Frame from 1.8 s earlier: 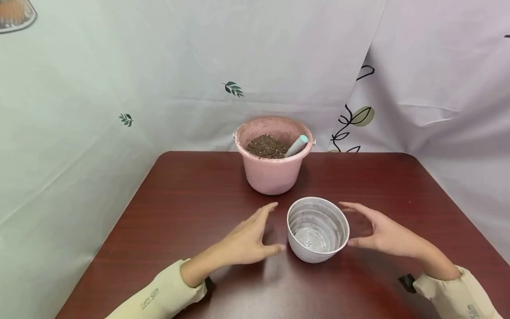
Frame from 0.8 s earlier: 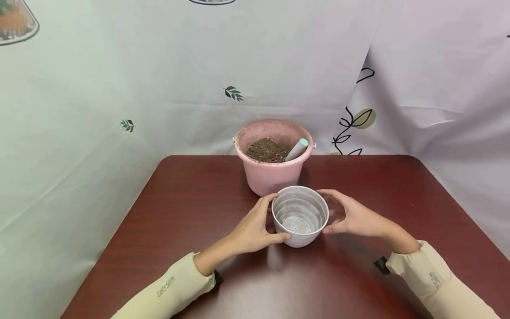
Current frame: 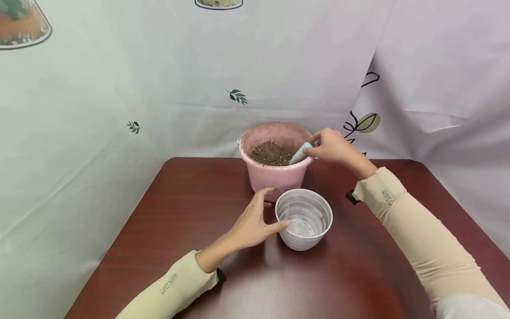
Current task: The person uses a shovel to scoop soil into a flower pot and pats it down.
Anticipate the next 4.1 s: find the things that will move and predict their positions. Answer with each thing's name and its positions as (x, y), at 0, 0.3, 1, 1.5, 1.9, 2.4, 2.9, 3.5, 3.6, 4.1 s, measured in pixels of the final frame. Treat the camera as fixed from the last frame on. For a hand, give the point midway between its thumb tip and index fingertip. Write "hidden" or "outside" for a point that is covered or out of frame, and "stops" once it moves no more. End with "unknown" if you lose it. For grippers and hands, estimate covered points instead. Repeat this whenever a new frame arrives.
light blue hand shovel: (296, 159) (294, 156) (286, 155) (289, 148) (292, 147) (297, 145) (302, 144) (309, 142) (311, 140) (325, 151)
left hand: (277, 205) (241, 162) (243, 151) (242, 152) (242, 152) (242, 153) (242, 152) (242, 152) (242, 152) (248, 172)
right hand: (305, 147) (302, 145) (283, 147) (291, 138) (300, 136) (308, 135) (315, 133) (327, 131) (330, 130) (350, 139)

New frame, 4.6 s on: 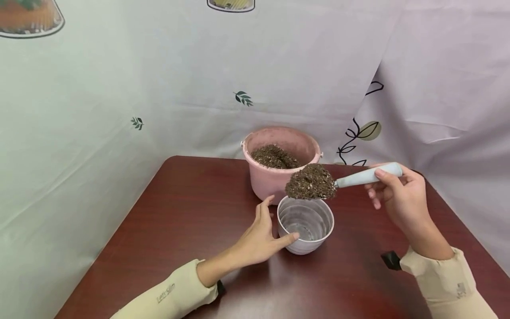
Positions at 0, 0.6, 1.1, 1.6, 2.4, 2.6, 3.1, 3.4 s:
light blue hand shovel: (344, 182) (340, 195) (339, 198) (338, 202) (339, 204) (338, 202) (341, 198) (344, 181)
left hand: (283, 215) (286, 214) (287, 216) (289, 215) (285, 211) (270, 186) (251, 152) (247, 151)
right hand: (373, 171) (364, 183) (359, 184) (353, 189) (354, 195) (353, 195) (357, 191) (365, 168)

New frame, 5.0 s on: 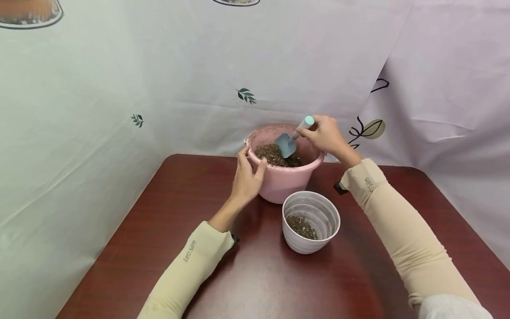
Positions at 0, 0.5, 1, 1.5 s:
light blue hand shovel: (296, 136) (291, 148) (291, 147) (298, 149)
right hand: (297, 129) (294, 139) (297, 136) (304, 138)

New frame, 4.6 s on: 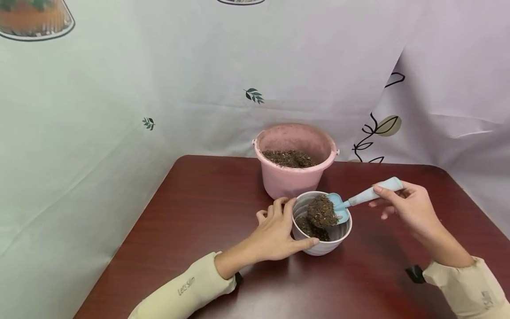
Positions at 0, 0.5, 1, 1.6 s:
light blue hand shovel: (354, 201) (351, 199) (347, 196) (362, 164)
left hand: (305, 221) (304, 219) (304, 217) (274, 181)
right hand: (373, 190) (370, 193) (367, 189) (392, 152)

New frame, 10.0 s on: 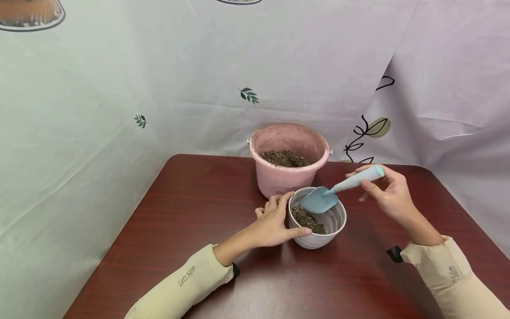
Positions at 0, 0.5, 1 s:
light blue hand shovel: (339, 188) (340, 174) (341, 151)
left hand: (300, 212) (298, 213) (282, 204)
right hand: (359, 176) (366, 159) (368, 138)

